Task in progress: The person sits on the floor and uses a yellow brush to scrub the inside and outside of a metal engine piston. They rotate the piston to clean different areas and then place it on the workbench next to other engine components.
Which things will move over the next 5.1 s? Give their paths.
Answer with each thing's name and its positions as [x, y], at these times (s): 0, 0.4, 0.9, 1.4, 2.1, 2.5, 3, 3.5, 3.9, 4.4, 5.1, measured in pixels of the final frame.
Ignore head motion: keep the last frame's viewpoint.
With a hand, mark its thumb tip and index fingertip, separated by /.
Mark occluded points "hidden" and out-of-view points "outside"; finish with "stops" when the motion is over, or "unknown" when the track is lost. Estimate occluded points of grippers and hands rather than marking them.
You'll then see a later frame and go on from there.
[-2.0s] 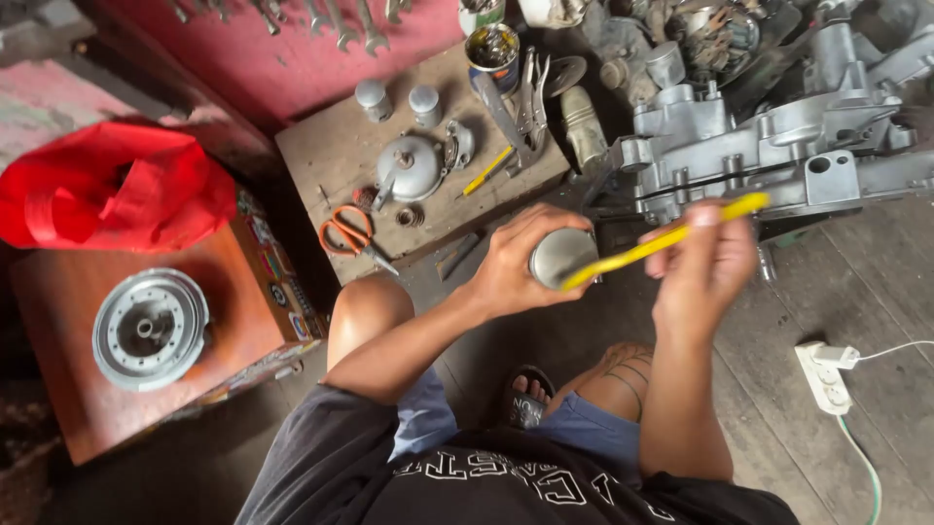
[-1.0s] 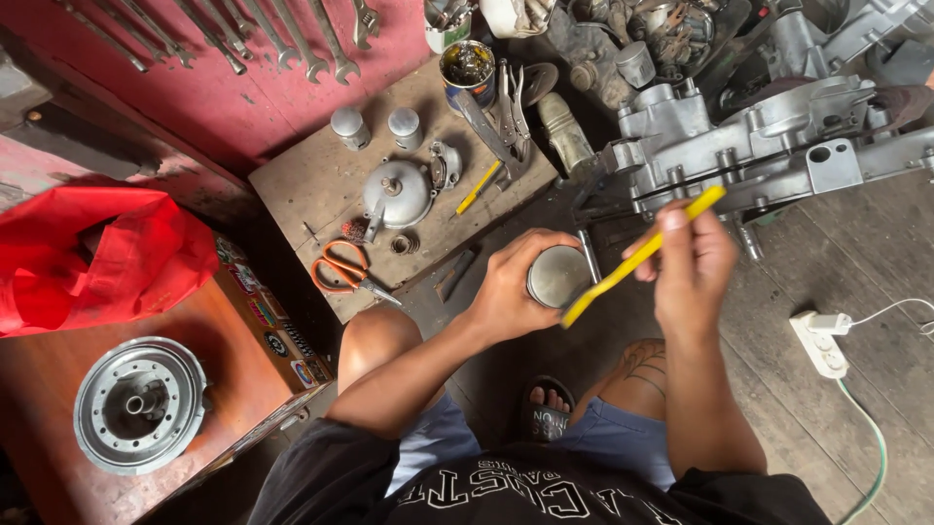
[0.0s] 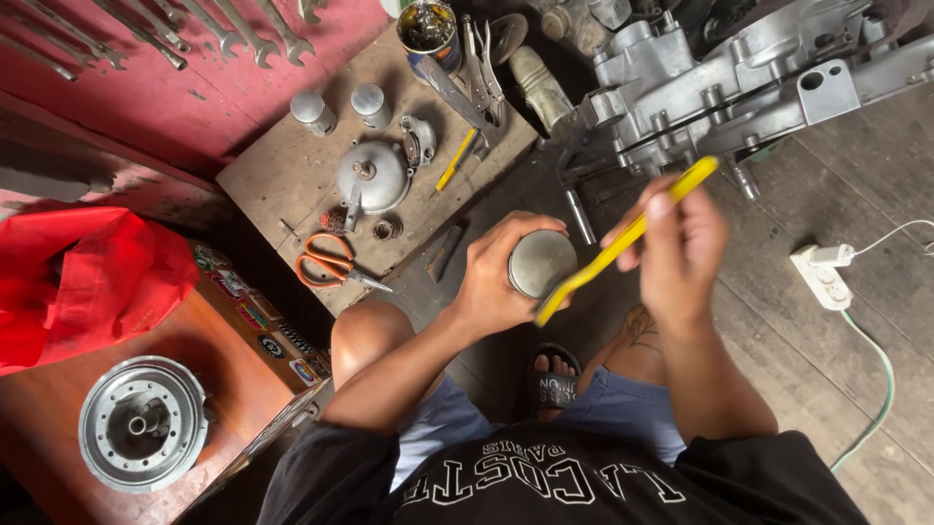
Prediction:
metal engine piston: [543, 264] [553, 278] [552, 277] [550, 280] [548, 282] [546, 292] [551, 294] [549, 296] [556, 297] [555, 296] [566, 311]
long yellow brush: [626, 238] [662, 228] [652, 236] [659, 233] [634, 245] [614, 258] [629, 257] [633, 253] [625, 266] [620, 265] [666, 241]
left hand: [579, 286]/[558, 230] [596, 293]/[573, 246] [591, 301]/[571, 243] [591, 291]/[573, 245] [586, 305]/[567, 247] [588, 316]/[569, 258] [593, 320]/[576, 260] [591, 319]/[574, 261] [595, 323]/[583, 264] [594, 323]/[581, 263] [600, 326]/[591, 280]
right hand: [662, 197]/[644, 201] [704, 191]/[684, 192] [692, 198]/[670, 195] [702, 194]/[684, 194] [672, 204]/[651, 204] [648, 210]/[629, 213] [664, 213]/[640, 215] [671, 210]/[648, 209] [657, 221]/[637, 222] [659, 215]/[639, 218] [717, 204]/[692, 201]

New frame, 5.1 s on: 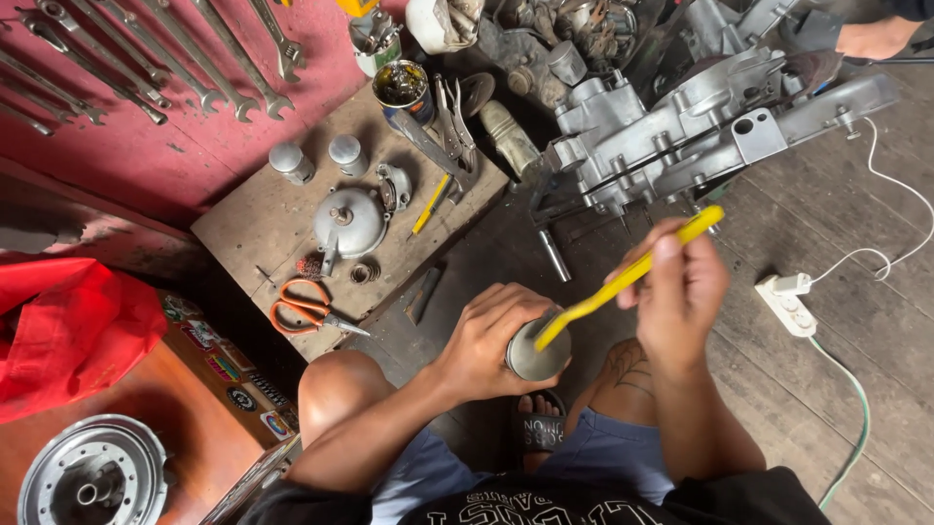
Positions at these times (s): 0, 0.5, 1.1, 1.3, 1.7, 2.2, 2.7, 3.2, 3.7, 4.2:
metal engine piston: [537, 349] [534, 338] [518, 236] [506, 199] [482, 239] [474, 232] [473, 239] [473, 244] [484, 258] [485, 270]
long yellow brush: [628, 277] [605, 281] [598, 180] [585, 133] [548, 178] [542, 196] [531, 216] [563, 209] [564, 210] [574, 208]
left hand: [570, 361]/[558, 316] [567, 355]/[552, 307] [549, 241]/[523, 199] [541, 201]/[506, 163] [511, 238]/[482, 208] [507, 235]/[473, 200] [506, 248]/[471, 209] [501, 248]/[471, 209] [517, 264]/[488, 224] [520, 280]/[489, 236]
right hand: [670, 241]/[648, 239] [642, 245]/[620, 248] [630, 142]/[612, 157] [618, 85]/[609, 109] [569, 140]/[561, 159] [563, 155]/[556, 167] [545, 176]/[538, 188] [583, 167]/[570, 176] [589, 169]/[578, 178] [604, 175]/[589, 183]

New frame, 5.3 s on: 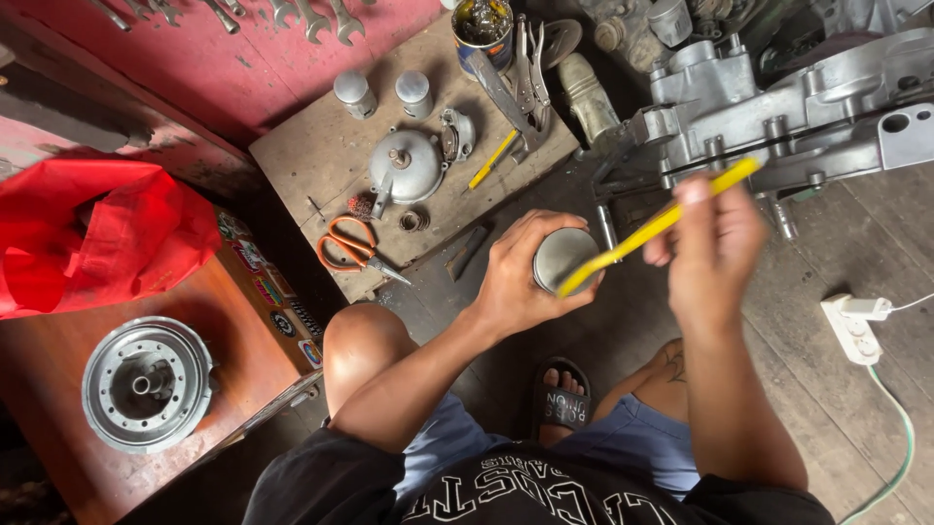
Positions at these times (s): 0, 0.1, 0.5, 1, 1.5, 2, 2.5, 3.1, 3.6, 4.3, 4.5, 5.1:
metal engine piston: [566, 261] [568, 260] [570, 265] [575, 264] [580, 271] [585, 275] [583, 275] stops
long yellow brush: [658, 225] [664, 229] [670, 222] [690, 216] [694, 213] [689, 221] [663, 239] [695, 219] [696, 218] [643, 253] [658, 241] [653, 250]
left hand: [599, 275]/[581, 229] [599, 274]/[583, 226] [605, 277]/[586, 233] [611, 277]/[591, 231] [617, 281]/[598, 238] [619, 285]/[601, 242] [616, 288]/[598, 243] [618, 288]/[599, 242] [618, 286]/[599, 242] [614, 298]/[596, 242] stops
right hand: [695, 184]/[672, 198] [698, 189]/[676, 198] [707, 182]/[686, 195] [734, 178]/[709, 190] [739, 175]/[715, 186] [723, 181]/[705, 189] [693, 202]/[677, 206] [740, 180]/[717, 191] [739, 179]/[715, 191] [674, 214]/[662, 221] [691, 201]/[671, 211] [685, 213]/[667, 217]

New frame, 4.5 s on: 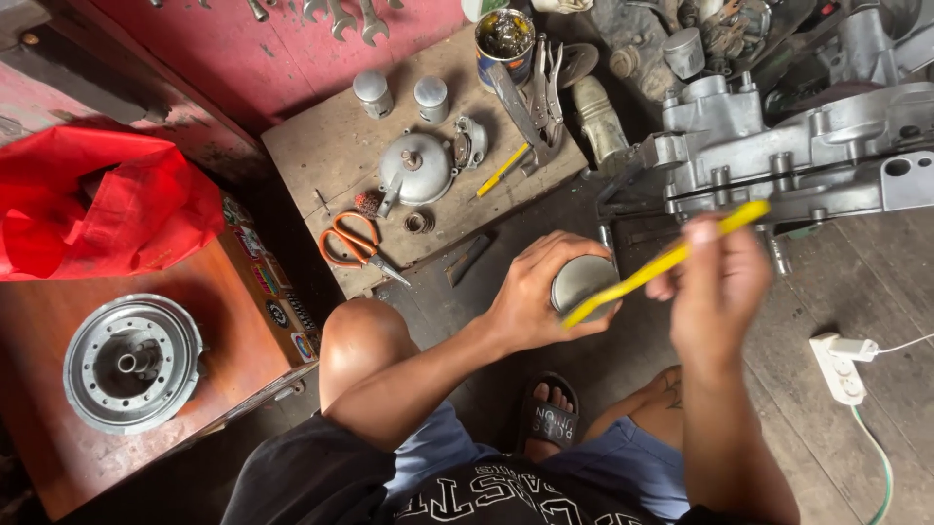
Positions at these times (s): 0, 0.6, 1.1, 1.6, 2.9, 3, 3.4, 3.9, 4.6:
metal engine piston: [585, 289] [583, 286] [579, 286] [579, 289] [575, 286] [576, 286] [576, 290] [571, 281] [571, 274]
long yellow brush: [665, 261] [660, 269] [650, 273] [671, 263] [678, 260] [717, 243] [635, 277] [636, 264] [673, 236]
left hand: [619, 305]/[606, 257] [618, 311]/[604, 256] [613, 314]/[599, 256] [616, 306]/[600, 259] [608, 306]/[593, 253] [613, 303]/[598, 255] [613, 310]/[597, 261] [611, 299]/[593, 249] [613, 288]/[592, 238]
right hand: [701, 225]/[680, 233] [694, 236]/[676, 238] [687, 235]/[666, 241] [710, 226]/[687, 232] [723, 223]/[700, 229] [775, 213]/[745, 218] [666, 237]/[657, 241] [678, 226]/[659, 230] [725, 206]/[700, 209]

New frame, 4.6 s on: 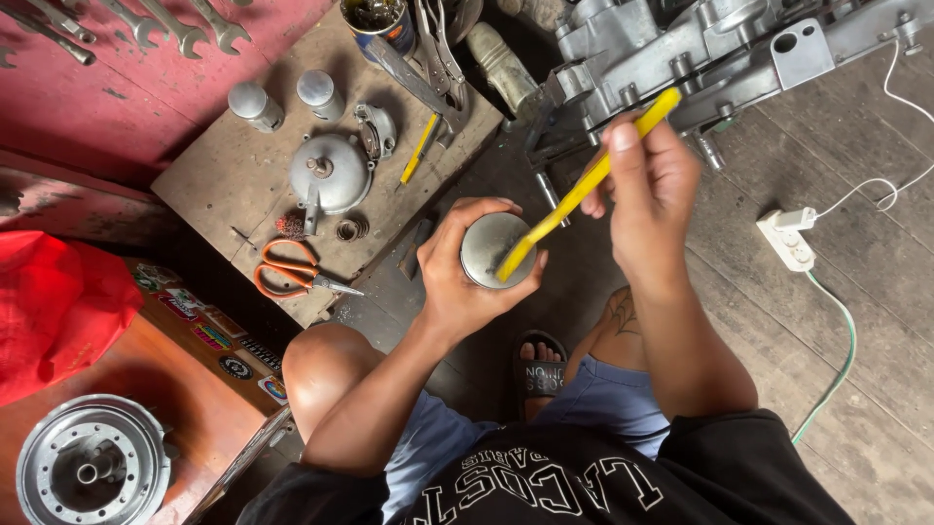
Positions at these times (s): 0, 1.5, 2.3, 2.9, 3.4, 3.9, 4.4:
long yellow brush: [588, 181] [558, 210] [581, 194] [588, 203] [594, 196] [613, 178] [613, 175]
right hand: [628, 136]/[607, 144] [579, 160]/[569, 169] [607, 145]/[588, 165] [605, 159]/[596, 172] [612, 147]/[599, 165] [639, 130]/[623, 148] [644, 127]/[625, 145]

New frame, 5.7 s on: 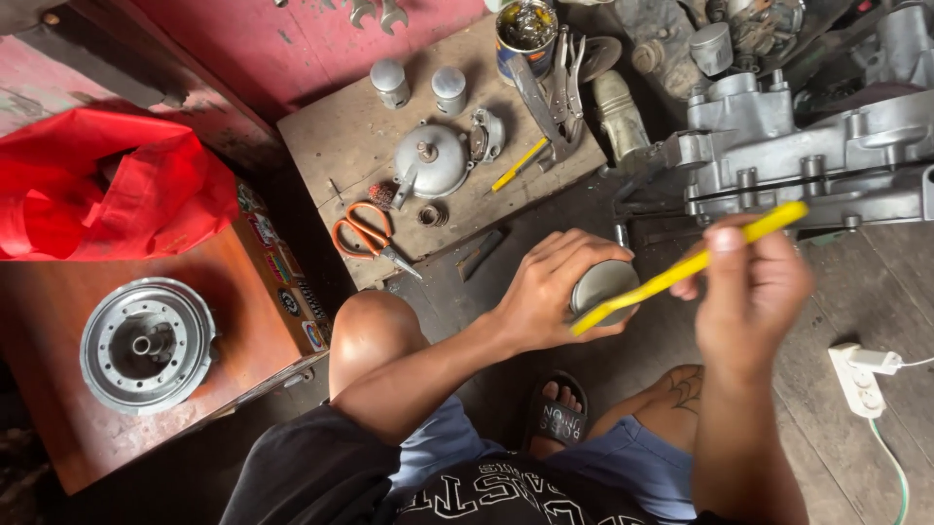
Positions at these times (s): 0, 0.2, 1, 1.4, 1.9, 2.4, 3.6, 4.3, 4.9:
metal engine piston: [604, 293] [605, 296] [610, 295] [610, 293] [605, 271] [590, 284] [609, 293] [609, 290] [603, 296]
long yellow brush: [689, 267] [699, 261] [731, 256] [696, 267] [728, 231] [720, 242] [716, 266] [701, 275] [716, 278]
left hand: [635, 314]/[625, 260] [637, 315]/[626, 263] [642, 314]/[633, 262] [637, 319]/[631, 259] [639, 287]/[623, 236] [624, 305]/[610, 246] [646, 310]/[637, 260] [646, 308]/[634, 256] [642, 309]/[627, 262]
right hand: [722, 230]/[703, 243] [739, 225]/[715, 234] [778, 220]/[751, 235] [734, 226]/[714, 241] [793, 191]/[769, 206] [769, 204]/[743, 225] [768, 236]/[743, 239] [747, 247]/[729, 248] [767, 252]/[747, 253]

